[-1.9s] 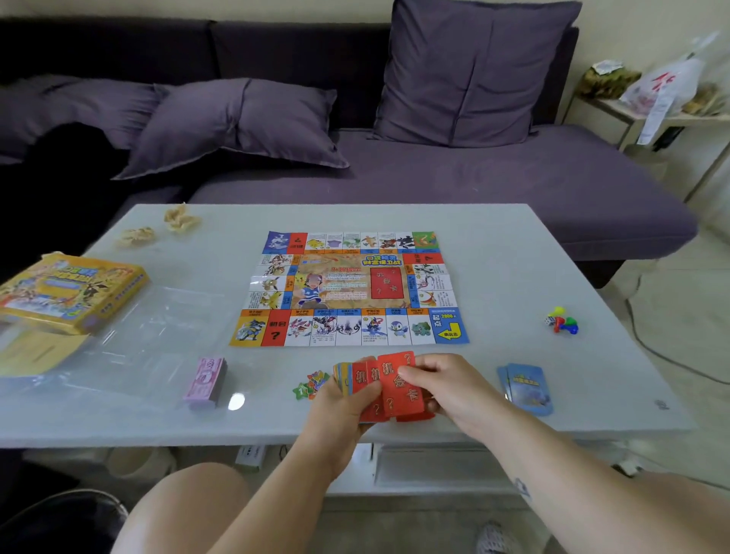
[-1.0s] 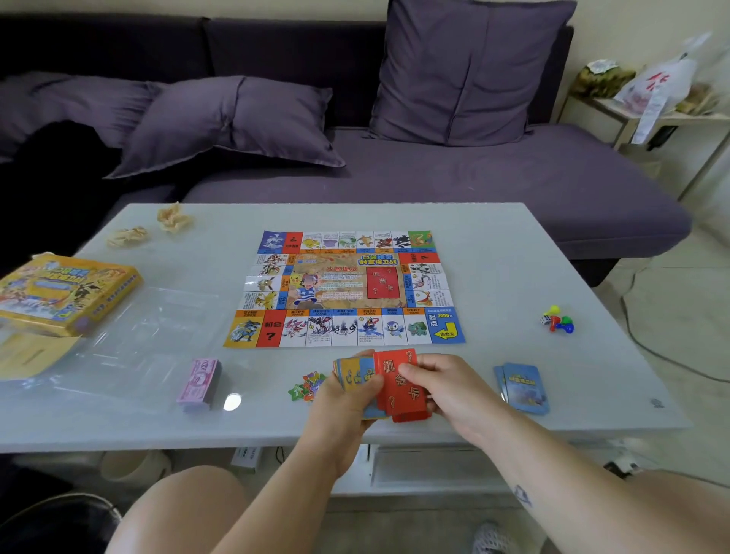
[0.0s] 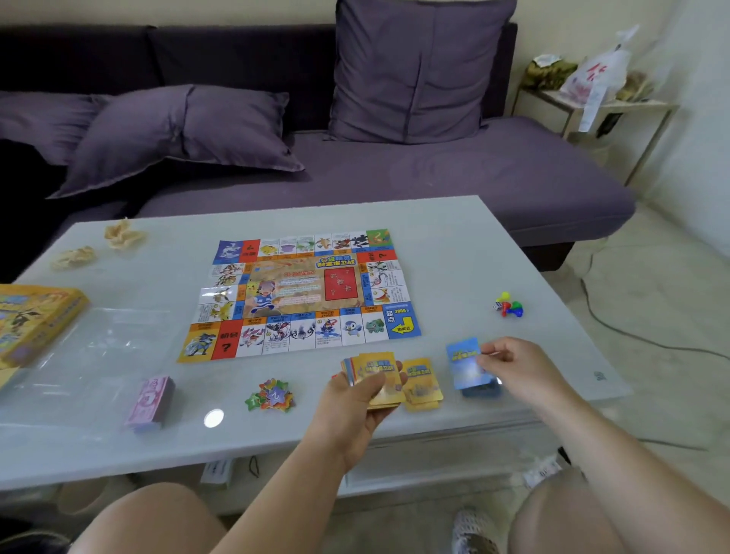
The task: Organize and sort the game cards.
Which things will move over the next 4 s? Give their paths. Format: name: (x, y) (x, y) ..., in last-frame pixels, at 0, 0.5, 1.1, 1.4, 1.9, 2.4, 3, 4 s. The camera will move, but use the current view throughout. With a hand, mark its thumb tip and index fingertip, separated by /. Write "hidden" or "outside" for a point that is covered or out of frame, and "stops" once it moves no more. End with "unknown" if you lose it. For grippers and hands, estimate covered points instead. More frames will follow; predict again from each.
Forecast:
mixed deck of game cards: (374, 378) (391, 381) (361, 382) (357, 384) (302, 386) (343, 381) (432, 367) (350, 382)
blue game card: (468, 363) (472, 367) (478, 373) (481, 375) (481, 375) (481, 375) hidden hidden
yellow game cards: (380, 378) (429, 375) (430, 371) hidden hidden hidden hidden hidden
red game card: hidden hidden (365, 382) (381, 376) (360, 388) hidden hidden hidden
blue game cards: hidden hidden hidden hidden (307, 386) (381, 374) (478, 353) (490, 371)
left hand: (387, 378)/(392, 366) (396, 375)/(409, 363) (366, 379)/(379, 364) (380, 380)/(382, 367) (318, 384)/(315, 372) (364, 375)/(366, 357) (447, 359)/(447, 351) (365, 371)/(364, 359)
right hand: (478, 359)/(477, 356) (423, 362)/(427, 365) (425, 359)/(427, 351) (380, 361)/(388, 359) (357, 356)/(377, 334) (378, 366)/(380, 387) (482, 348)/(474, 354) (380, 366)/(380, 371)

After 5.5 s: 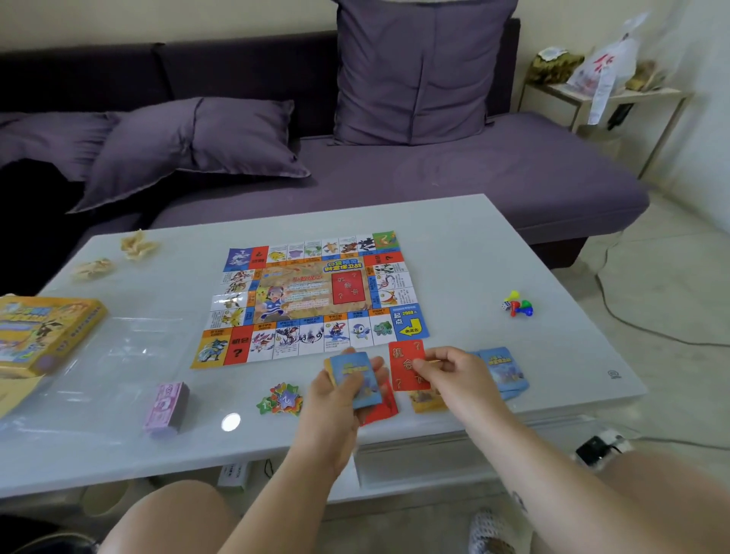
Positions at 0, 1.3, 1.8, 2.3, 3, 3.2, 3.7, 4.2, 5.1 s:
mixed deck of game cards: (355, 379) (397, 373) (417, 376) (373, 381) (367, 384) (379, 385) (398, 388) (353, 387) (361, 394)
blue game card: (356, 379) (449, 366) (499, 375) (499, 375) (499, 375) (499, 375) hidden hidden hidden
yellow game cards: hidden hidden (425, 375) (410, 377) (426, 382) hidden hidden hidden hidden
blue game card: hidden hidden hidden hidden (373, 384) (401, 386) (498, 369) stops
yellow game cards: hidden hidden hidden hidden hidden hidden (402, 389) (387, 382) (417, 381)
left hand: (360, 369)/(364, 351) (414, 363)/(423, 350) (425, 377)/(433, 362) (390, 369)/(400, 365) (367, 368)/(370, 354) (390, 370)/(399, 356) (410, 384)/(407, 358) (371, 382)/(374, 371) (375, 379)/(377, 361)
right hand: (410, 359)/(414, 358) (439, 362)/(439, 368) (454, 349)/(450, 355) (407, 374)/(406, 376) (421, 357)/(442, 334) (400, 382)/(408, 381) (428, 369)/(436, 365) (381, 373)/(378, 381) (384, 380)/(392, 382)

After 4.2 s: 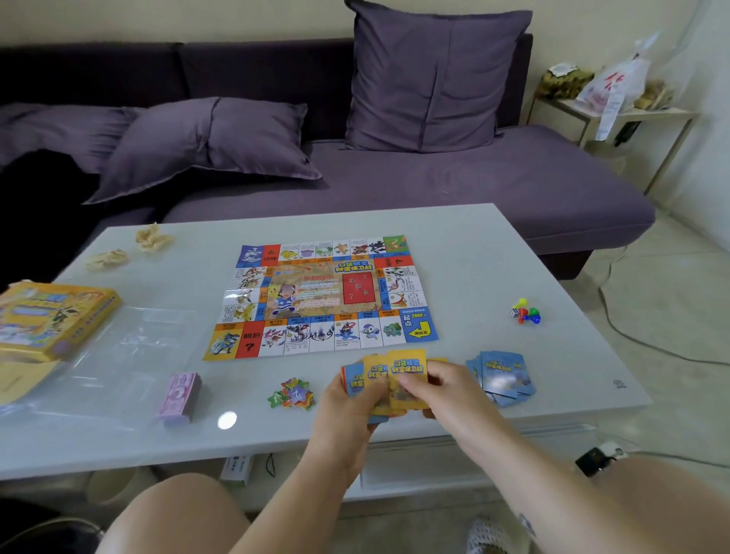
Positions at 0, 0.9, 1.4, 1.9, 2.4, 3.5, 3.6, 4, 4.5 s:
mixed deck of game cards: (366, 384) (374, 391) (402, 388) (345, 385) (306, 396) (390, 387) (390, 386) (407, 384) (366, 379)
yellow game cards: (401, 379) (430, 380) (444, 381) hidden hidden hidden hidden hidden hidden
blue game card: hidden (395, 391) (504, 374) (504, 374) (504, 374) (504, 374) (504, 374) hidden hidden
red game cards: hidden hidden (407, 388) (392, 376) (369, 371) hidden hidden hidden hidden
yellow game card: hidden hidden hidden hidden (304, 397) (446, 383) (446, 383) (446, 383) hidden
blue game card: hidden hidden hidden hidden hidden (406, 386) (419, 387) (501, 375) (501, 375)
left hand: (385, 379)/(387, 369) (388, 377)/(390, 359) (412, 383)/(408, 360) (352, 375)/(355, 357) (310, 374)/(317, 363) (399, 380)/(400, 374) (409, 373)/(416, 369) (413, 377)/(418, 365) (376, 369)/(387, 364)
right hand: (394, 371)/(391, 379) (396, 378)/(404, 381) (492, 351)/(507, 338) (394, 362)/(398, 360) (370, 353)/(366, 359) (422, 359)/(427, 359) (418, 376)/(430, 391) (490, 349)/(509, 332) (397, 372)/(398, 373)

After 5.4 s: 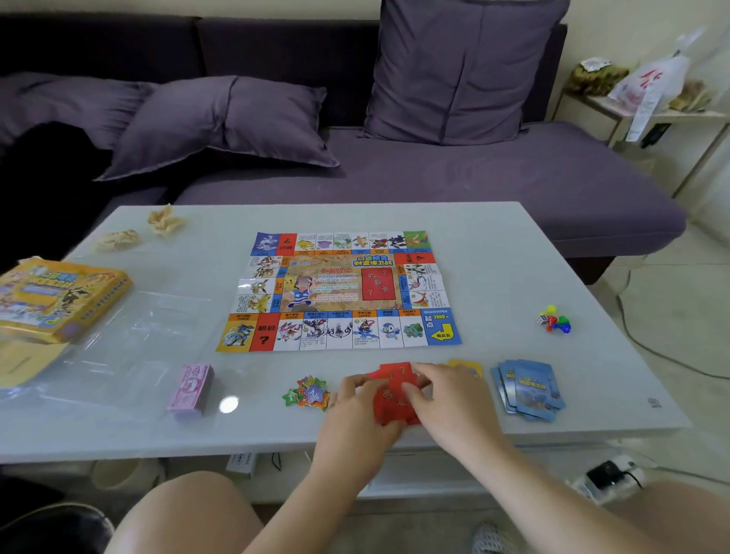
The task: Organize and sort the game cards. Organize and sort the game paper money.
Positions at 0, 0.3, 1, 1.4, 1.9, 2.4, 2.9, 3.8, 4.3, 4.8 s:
stack of paper money: (190, 390) (190, 390) (189, 388) (189, 387) (189, 388) (180, 390) (193, 391) (459, 393) (525, 435) (501, 406)
left hand: (402, 412)/(388, 369) (401, 410)/(397, 372) (208, 386)/(210, 363) (165, 417)/(187, 384) (166, 441)/(191, 391) (167, 451)/(183, 390) (177, 435)/(200, 397) (489, 360)/(513, 392) (573, 426)/(579, 427) (540, 412)/(554, 402)
right hand: (400, 372)/(405, 360) (396, 400)/(397, 360) (243, 396)/(241, 364) (178, 385)/(185, 378) (186, 400)/(198, 395) (175, 405)/(178, 396) (193, 394)/(185, 395) (463, 414)/(432, 322) (513, 459)/(479, 380) (512, 418)/(505, 350)

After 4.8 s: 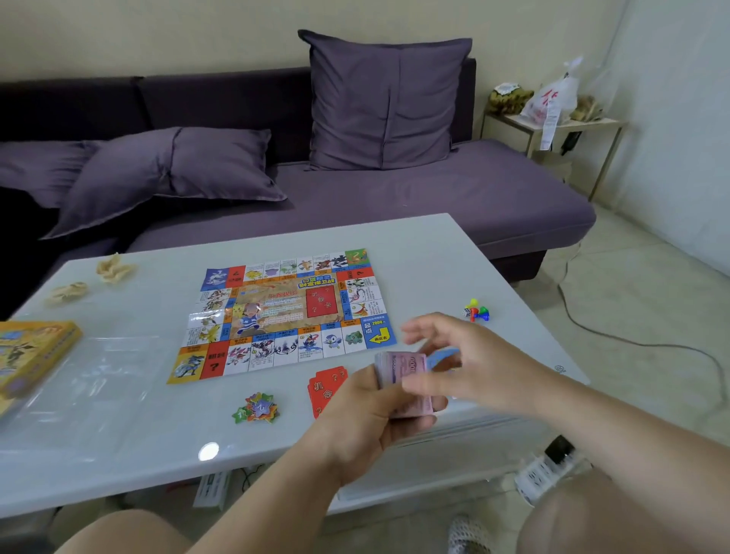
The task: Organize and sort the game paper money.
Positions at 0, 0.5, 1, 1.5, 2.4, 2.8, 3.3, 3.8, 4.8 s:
stack of paper money: (404, 383) (412, 389) (443, 380) (451, 371) (491, 361) (490, 358) (490, 351) (446, 333) (478, 348)
pink paper banknote: (412, 384) (451, 388) (527, 366) (513, 364) (515, 364) (516, 364) (516, 364) (516, 364) hidden
purple paper banknote: hidden hidden hidden (454, 373) (505, 363) (548, 364) (543, 366) (539, 367) hidden
pink paper banknote: hidden hidden hidden hidden hidden (501, 360) (511, 355) (493, 333) hidden
left hand: (426, 380)/(439, 370) (426, 384)/(440, 375) (461, 376)/(468, 370) (464, 367)/(470, 362) (509, 354)/(516, 351) (506, 358)/(510, 350) (515, 350)/(514, 346) (461, 328)/(467, 326) (504, 349)/(506, 343)
right hand: (399, 387)/(395, 334) (438, 369)/(447, 375) (523, 355)/(519, 348) (504, 358)/(497, 344) (507, 353)/(510, 356) (550, 351)/(545, 344) (501, 336)/(504, 343) (481, 321)/(482, 323) (483, 333)/(491, 341)

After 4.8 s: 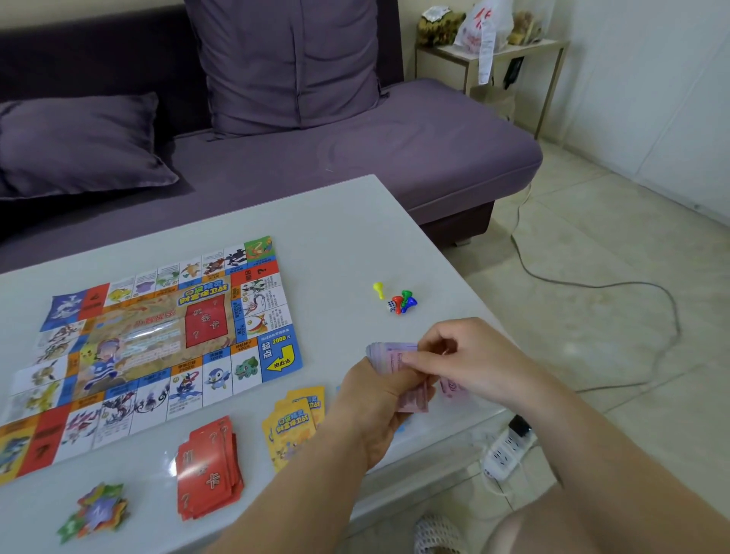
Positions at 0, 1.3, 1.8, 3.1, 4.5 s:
stack of paper money: (396, 372) (380, 364) (412, 368) (420, 357) (370, 327)
purple paper banknote: hidden (389, 366) (432, 372) (495, 366) (495, 366)
green paper banknote: hidden hidden hidden (430, 359) (379, 328)
left hand: (430, 368)/(431, 359) (412, 354)/(409, 353) (438, 362)/(441, 343) (432, 356)/(430, 333) (387, 322)/(387, 307)
right hand: (400, 350)/(413, 358) (439, 332)/(446, 316) (430, 352)/(444, 353) (478, 311)/(485, 306) (416, 310)/(429, 291)

